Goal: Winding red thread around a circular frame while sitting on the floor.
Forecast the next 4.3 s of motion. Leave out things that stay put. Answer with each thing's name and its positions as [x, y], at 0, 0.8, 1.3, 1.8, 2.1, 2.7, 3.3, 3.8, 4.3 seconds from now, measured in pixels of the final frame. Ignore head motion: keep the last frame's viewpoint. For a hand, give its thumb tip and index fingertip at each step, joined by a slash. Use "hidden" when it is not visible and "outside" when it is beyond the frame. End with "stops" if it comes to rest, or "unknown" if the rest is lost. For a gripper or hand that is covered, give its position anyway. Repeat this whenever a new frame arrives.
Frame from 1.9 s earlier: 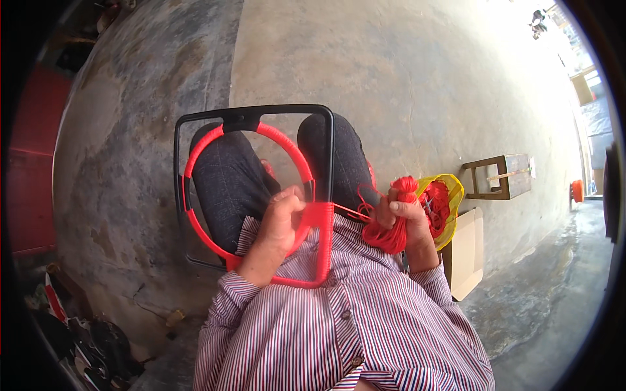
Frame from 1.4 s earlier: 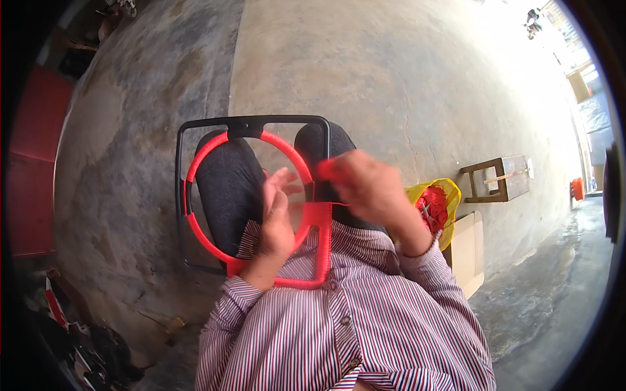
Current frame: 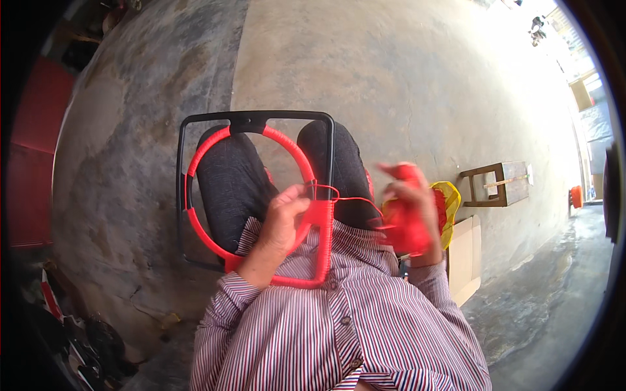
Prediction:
bundle of red thread: [408, 215] [490, 205] [344, 231] [349, 228] [310, 204] [455, 184] [386, 200] [389, 219] [358, 219]
left hand: [309, 203]/[317, 186] [296, 185]/[310, 184] [286, 183]/[306, 174] [296, 190]/[305, 188] [273, 202]/[281, 183] [284, 183]/[297, 175] [292, 197]/[310, 184] [300, 199]/[313, 191] [301, 208]/[310, 205]
right hand: [397, 186]/[397, 171] [509, 182]/[506, 182] [350, 228]/[341, 214] [335, 204]/[332, 165] [306, 209]/[300, 175] [467, 173]/[466, 175] [367, 187]/[359, 182] [392, 186]/[393, 198] [336, 197]/[348, 207]

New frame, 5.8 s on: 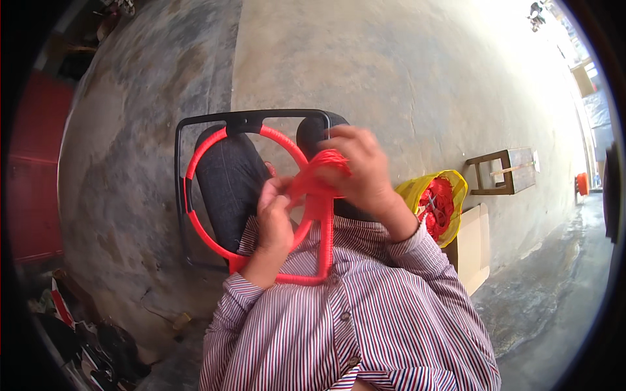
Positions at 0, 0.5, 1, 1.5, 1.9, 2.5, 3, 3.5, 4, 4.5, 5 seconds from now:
bundle of red thread: [319, 173] [310, 179] [456, 185] [382, 211] [364, 233] [303, 180] [417, 167] [373, 198] [399, 208] [345, 160] [277, 174]
left hand: [290, 195]/[289, 175] [305, 200]/[313, 178] [311, 192]/[317, 179] [312, 200]/[315, 191] [291, 183]/[305, 179] [293, 192]/[298, 183] [296, 191]/[299, 182] [302, 196]/[320, 177] [297, 192]/[318, 179] [285, 188]/[297, 172] [301, 205]/[303, 180]
right hand: [327, 166]/[330, 148] [346, 194]/[347, 175] [455, 160]/[457, 148] [367, 207]/[370, 193] [369, 241]/[353, 230] [324, 189]/[318, 170] [446, 144]/[430, 133] [361, 197]/[365, 194] [388, 206]/[397, 208] [355, 175]/[350, 155] [333, 199]/[333, 181]

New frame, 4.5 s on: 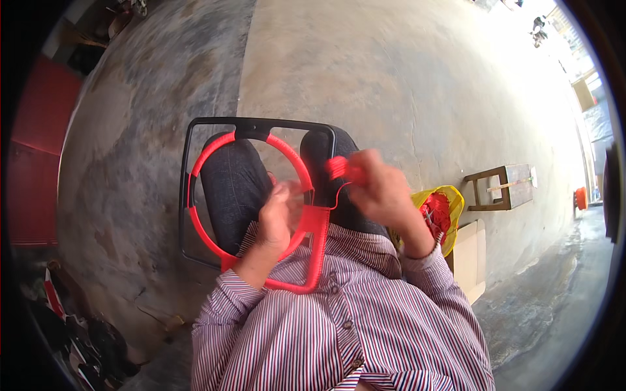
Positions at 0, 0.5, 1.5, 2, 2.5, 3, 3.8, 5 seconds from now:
bundle of red thread: [347, 171] [280, 182] [433, 219] [372, 213] [371, 230] [489, 197] [294, 199] [388, 207]
left hand: [288, 195]/[300, 181] [302, 214]/[305, 189] [303, 201]/[315, 189] [311, 211]/[312, 203] [307, 202]/[307, 202] [297, 192]/[307, 193] [296, 204]/[291, 189] [300, 204]/[321, 192]
right hand: [356, 186]/[352, 167] [333, 209]/[335, 191] [440, 185]/[422, 185] [355, 200]/[359, 194] [355, 221]/[358, 213] [506, 183]/[503, 183] [319, 210]/[315, 171] [365, 197]/[372, 205]

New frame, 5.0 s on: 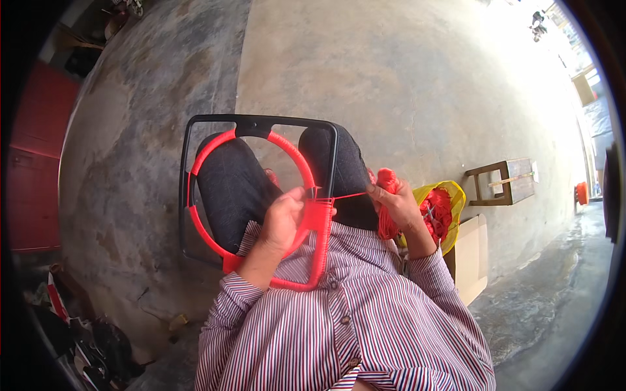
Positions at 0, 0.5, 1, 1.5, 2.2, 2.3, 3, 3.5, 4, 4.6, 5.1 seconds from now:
bundle of red thread: [387, 202] [383, 218] [347, 168] [281, 181] [439, 202] [365, 209] [492, 195] [349, 219] [314, 211] [397, 179] [414, 197]
left hand: [298, 201]/[320, 189] [301, 201]/[318, 189] [285, 190]/[284, 165] [308, 206]/[313, 184] [302, 196]/[311, 186] [307, 199]/[313, 190] [302, 190]/[315, 186] [290, 183]/[315, 176] [308, 204]/[301, 192] [286, 188]/[291, 181] [299, 192]/[315, 176]
right hand: [364, 193]/[371, 201] [369, 211]/[379, 215] [314, 194]/[305, 178] [332, 207]/[329, 186] [451, 182]/[444, 170] [361, 202]/[358, 187] [500, 174]/[499, 170] [338, 220]/[325, 186] [315, 208]/[311, 182] [435, 177]/[429, 163] [425, 169]/[414, 161]

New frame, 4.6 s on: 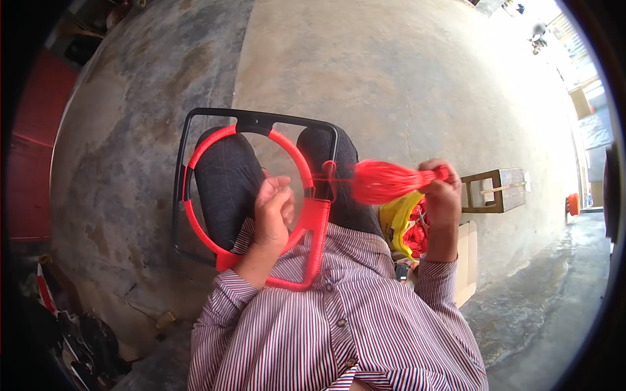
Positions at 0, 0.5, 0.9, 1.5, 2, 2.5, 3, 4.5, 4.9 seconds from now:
bundle of red thread: [393, 182] [409, 200] [382, 209] [380, 216] [306, 185] [319, 170] [282, 178] [405, 200] [366, 231]
left hand: [283, 187]/[287, 181] [297, 191]/[312, 176] [296, 200]/[315, 187] [295, 201]/[310, 184] [287, 190]/[288, 171] [285, 193]/[274, 165] [298, 205]/[298, 181] [306, 202]/[309, 192] [324, 208]/[300, 177]
right hand: [430, 181]/[424, 167] [421, 173]/[410, 165] [365, 195]/[369, 203] [370, 211]/[371, 212] [307, 191]/[303, 168] [335, 183]/[333, 165] [329, 206]/[332, 188] [397, 194]/[397, 183] [365, 251]/[349, 227]

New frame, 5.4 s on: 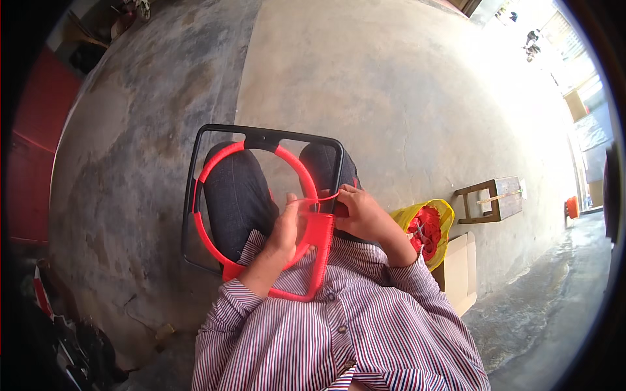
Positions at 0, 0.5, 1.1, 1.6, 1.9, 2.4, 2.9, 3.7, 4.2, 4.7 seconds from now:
bundle of red thread: [340, 207] [305, 206] [403, 206] [376, 221] [373, 232] [427, 227] [338, 190] [371, 211] [415, 254] [366, 218]
left hand: [289, 191]/[315, 200] [307, 220]/[307, 210] [303, 216]/[313, 194] [303, 212]/[315, 204] [302, 212]/[314, 201] [294, 215]/[302, 199] [287, 207]/[291, 190] [300, 215]/[307, 204] [306, 209]/[312, 196] [308, 218]/[310, 213]
right hand: [338, 220]/[335, 201] [312, 222]/[307, 201] [398, 189]/[391, 183] [362, 210]/[367, 219] [361, 224]/[365, 232] [435, 204]/[431, 207] [314, 216]/[306, 197] [405, 214]/[389, 210] [442, 216]/[421, 216] [350, 208]/[350, 201]

